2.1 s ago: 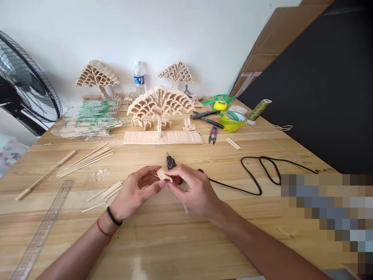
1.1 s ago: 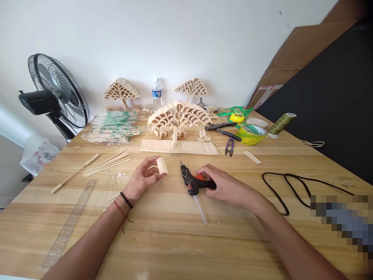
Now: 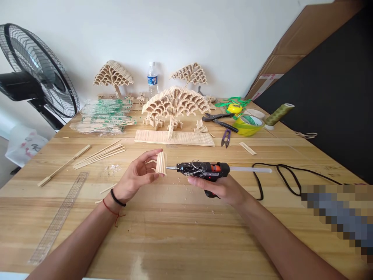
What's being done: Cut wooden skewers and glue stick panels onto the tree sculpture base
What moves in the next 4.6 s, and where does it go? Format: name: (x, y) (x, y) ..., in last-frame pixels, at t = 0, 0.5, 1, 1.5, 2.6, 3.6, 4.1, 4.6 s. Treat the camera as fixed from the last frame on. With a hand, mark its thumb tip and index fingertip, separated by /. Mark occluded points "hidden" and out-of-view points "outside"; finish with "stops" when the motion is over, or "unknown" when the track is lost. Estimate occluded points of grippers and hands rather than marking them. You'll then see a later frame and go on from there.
black hot glue gun: (202, 170) (201, 172) (200, 171) (201, 168) (200, 162) (187, 173) (187, 174) (185, 176)
small panel of glued sticks: (161, 163) (162, 164) (163, 165) (164, 167) (165, 169) (142, 114) stops
left hand: (161, 175)/(163, 151) (162, 176)/(164, 152) (163, 177)/(166, 153) (162, 180)/(167, 154) (162, 182)/(169, 155) (139, 122)/(140, 112) (141, 120)/(143, 111) (141, 118)/(142, 110)
right hand: (186, 179)/(191, 184) (186, 182)/(185, 186) (186, 180)/(188, 185) (187, 175)/(190, 180) (189, 168)/(186, 171) (181, 175)/(190, 181) (180, 175)/(190, 181) (181, 178)/(185, 180)

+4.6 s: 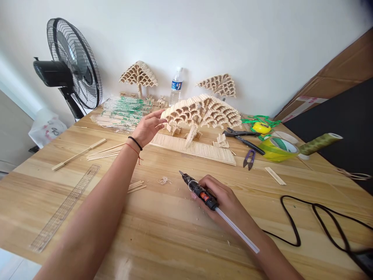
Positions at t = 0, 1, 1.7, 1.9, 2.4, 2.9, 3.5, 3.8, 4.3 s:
left hand: (162, 120)/(165, 111) (163, 121)/(162, 102) (162, 119)/(162, 103) (162, 119)/(163, 103) (164, 118)/(164, 101) (165, 118)/(165, 103) (158, 115)/(163, 104) (156, 116)/(160, 107) (161, 119)/(157, 119)

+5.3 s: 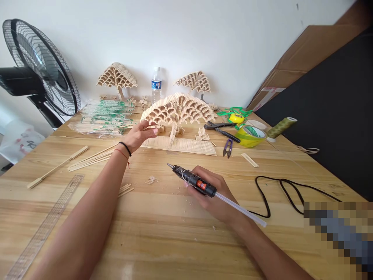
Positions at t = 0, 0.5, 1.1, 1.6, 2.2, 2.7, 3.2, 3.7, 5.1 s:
black hot glue gun: (194, 180) (193, 181) (192, 181) (191, 181) (190, 181) (190, 181) (189, 174) (188, 179) (188, 180)
left hand: (158, 131)/(156, 127) (158, 130)/(154, 129) (149, 126)/(148, 127) (129, 120)/(127, 122) (145, 127)/(141, 128) (149, 136)/(149, 134) (165, 159)/(165, 160) (176, 184)/(176, 165) (183, 202)/(186, 174)
right hand: (189, 182)/(195, 188) (188, 183)/(194, 187) (187, 184)/(194, 187) (187, 183)/(194, 188) (186, 184)/(193, 188) (186, 184)/(193, 188) (192, 179)/(191, 175) (190, 183)/(181, 174) (182, 200)/(181, 201)

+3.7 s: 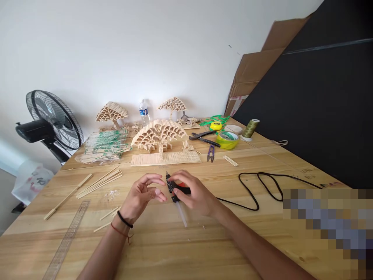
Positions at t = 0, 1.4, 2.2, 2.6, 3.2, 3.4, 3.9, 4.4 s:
left hand: (162, 192)/(161, 177) (169, 205)/(169, 183) (170, 211)/(172, 188) (161, 195)/(167, 180) (151, 184)/(151, 179) (150, 193)/(152, 191) (151, 184)/(153, 185) (133, 183)/(137, 183)
right hand: (177, 191)/(169, 184) (167, 204)/(166, 205) (170, 201)/(169, 204) (178, 182)/(179, 184) (176, 180)/(179, 182) (175, 185)/(176, 189) (172, 189)/(172, 192) (173, 184)/(177, 194)

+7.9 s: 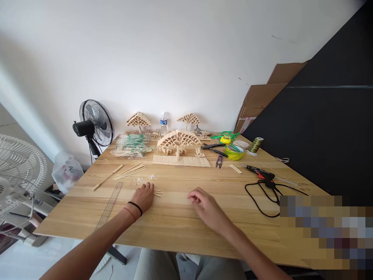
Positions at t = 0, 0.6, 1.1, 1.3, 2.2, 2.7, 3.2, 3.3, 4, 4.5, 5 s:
black hot glue gun: (262, 174) (262, 174) (262, 174) (262, 174) (262, 174) (262, 171) (250, 153) (241, 150) (209, 148) (210, 149) (221, 149)
bunch of short cut sticks: (156, 193) (149, 196) (154, 193) (160, 189) (163, 184) (172, 196) (167, 195) stops
left hand: (148, 191)/(152, 191) (143, 199)/(146, 197) (141, 203)/(146, 200) (158, 191)/(157, 195) (168, 184)/(163, 192) (168, 195)/(170, 194) (170, 187)/(171, 182) (169, 181)/(170, 178) (160, 150)/(160, 150) (163, 157)/(161, 153) (164, 166)/(162, 159)
right hand: (192, 197)/(187, 200) (157, 199)/(155, 199) (162, 197)/(161, 200) (163, 191)/(163, 193) (195, 175)/(187, 173) (261, 168)/(265, 172) (244, 159)/(247, 162) (238, 159)/(239, 162) (206, 155)/(207, 158) (205, 158)/(209, 160) (216, 158)/(218, 160)

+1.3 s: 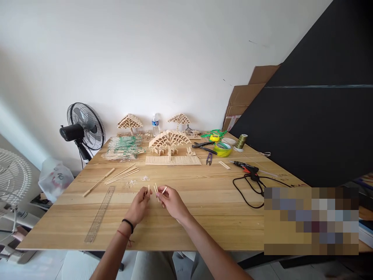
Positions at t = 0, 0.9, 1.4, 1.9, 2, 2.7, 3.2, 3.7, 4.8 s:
black hot glue gun: (248, 168) (248, 168) (247, 166) (234, 150) (225, 147) (198, 147) (199, 147) (208, 147) (223, 163)
small panel of glued sticks: (151, 143) (151, 143) (151, 143) (151, 143) (151, 143) (151, 143) (151, 143) (153, 146) (162, 154)
large wooden tree sculpture on slatted base: (171, 147) (171, 147) (171, 147) (171, 147) (171, 147) (171, 147) (172, 146) (173, 148) (184, 155)
bunch of short cut sticks: (153, 191) (155, 185) (165, 196) (159, 196) stops
left hand: (150, 192)/(150, 196) (160, 185)/(155, 193) (160, 195)/(163, 194) (162, 187)/(163, 182) (161, 182)/(162, 178) (153, 151)/(153, 152) (156, 158)/(154, 154) (156, 167)/(155, 161) (150, 168)/(149, 169)
right hand: (155, 192)/(155, 194) (185, 174)/(178, 172) (246, 164)/(250, 166) (230, 156)/(232, 159) (224, 156)/(226, 159) (196, 154)/(197, 156) (196, 157)/(199, 159) (205, 156)/(207, 158) (217, 168)/(219, 173)

